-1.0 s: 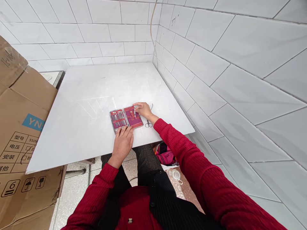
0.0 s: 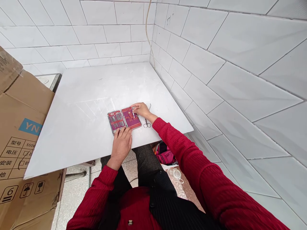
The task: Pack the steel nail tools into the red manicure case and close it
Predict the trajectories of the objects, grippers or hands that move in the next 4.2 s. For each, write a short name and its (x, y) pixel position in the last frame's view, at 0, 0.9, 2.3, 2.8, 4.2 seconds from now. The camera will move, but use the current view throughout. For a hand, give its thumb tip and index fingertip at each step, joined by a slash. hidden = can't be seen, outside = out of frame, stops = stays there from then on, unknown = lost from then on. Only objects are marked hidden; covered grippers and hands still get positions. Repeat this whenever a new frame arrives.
small steel nail clipper: hidden hidden hidden (149, 113) (134, 111)
right hand: (133, 111)/(129, 108) (134, 113)/(129, 114) (152, 113)/(150, 113) (151, 113)/(150, 114) (134, 109)/(132, 104)

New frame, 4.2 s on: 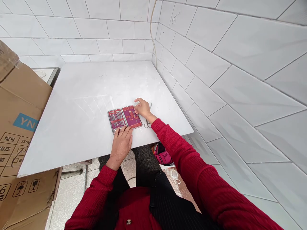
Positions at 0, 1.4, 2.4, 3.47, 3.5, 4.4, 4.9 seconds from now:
small steel nail clipper: (143, 111) (143, 111) (143, 111) (136, 111) stops
right hand: (136, 108)/(133, 103) (133, 111)/(133, 111) (148, 107)/(148, 110) (134, 106)/(132, 103) (134, 106)/(132, 102) (133, 109)/(131, 111) (134, 110)/(130, 101)

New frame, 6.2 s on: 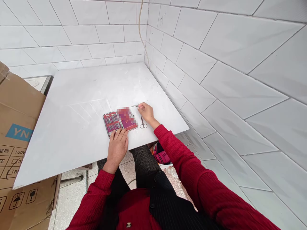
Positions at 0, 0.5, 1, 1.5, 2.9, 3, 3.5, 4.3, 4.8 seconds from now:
steel cuticle nipper: (143, 108) (142, 108) (142, 109) (143, 108) (130, 107) (125, 106) (124, 111) (125, 114) (125, 114)
left hand: (127, 138)/(129, 131) (127, 138)/(130, 131) (126, 138)/(129, 132) (126, 138)/(129, 132) (124, 115)/(126, 118) stops
right hand: (139, 109)/(137, 107) (143, 109)/(145, 111) (146, 108)/(145, 109) (147, 108)/(146, 109) (132, 105)/(130, 98) (129, 105)/(126, 98) (127, 108)/(124, 102) (127, 111)/(122, 109) (128, 108)/(125, 108)

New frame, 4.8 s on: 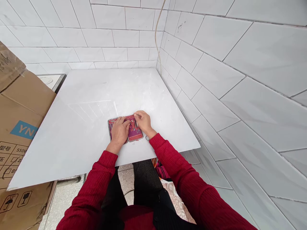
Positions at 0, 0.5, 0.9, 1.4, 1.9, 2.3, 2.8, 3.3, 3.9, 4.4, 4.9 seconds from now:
slanted steel nail clipper: (141, 114) (141, 114) (140, 115) (139, 115) (139, 116) (135, 114) (131, 116) (131, 118) (131, 118) hidden hidden
left hand: (129, 123)/(131, 123) (128, 124)/(131, 123) (128, 124)/(131, 123) (129, 124)/(131, 123) (128, 124)/(131, 123) (129, 124)/(132, 124) (129, 125)/(131, 123) (129, 125)/(132, 123) (129, 124)/(132, 123) (125, 128)/(128, 125) (115, 145)/(115, 140)
right hand: (135, 115)/(132, 115) (143, 114)/(142, 116) (143, 115)/(142, 116) (143, 114)/(142, 117) (140, 117)/(141, 117) (137, 116)/(137, 114) (134, 116)/(133, 115) (133, 117)/(132, 116) (131, 119)/(132, 121) (159, 122)/(158, 122) (155, 126)/(156, 128)

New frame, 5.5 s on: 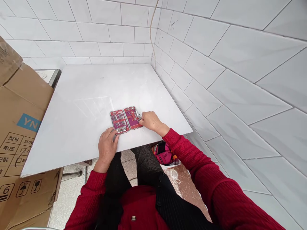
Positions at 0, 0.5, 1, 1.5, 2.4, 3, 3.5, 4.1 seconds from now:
small steel scissors: (149, 124) (149, 124) (149, 124) (149, 124) (149, 124) (149, 125) (150, 121) (138, 124)
large steel nail clipper: (140, 119) (131, 121) (128, 116) stops
right hand: (142, 120)/(144, 119) (132, 123)/(134, 122) (129, 117)/(130, 118) (130, 122)/(128, 119) (149, 123)/(149, 121) (154, 124)/(152, 126) (154, 123)/(153, 124) (139, 125)/(140, 124)

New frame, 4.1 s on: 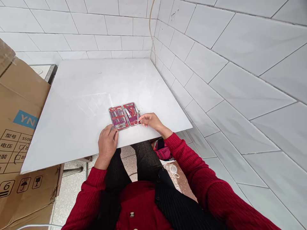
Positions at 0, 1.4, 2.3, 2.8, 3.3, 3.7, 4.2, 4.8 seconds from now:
left hand: (117, 132)/(119, 131) (134, 128)/(135, 129) (133, 128)/(136, 129) (133, 128)/(136, 129) (133, 125)/(136, 126) (134, 126)/(135, 127) (134, 124)/(135, 124) (131, 122)/(133, 122)

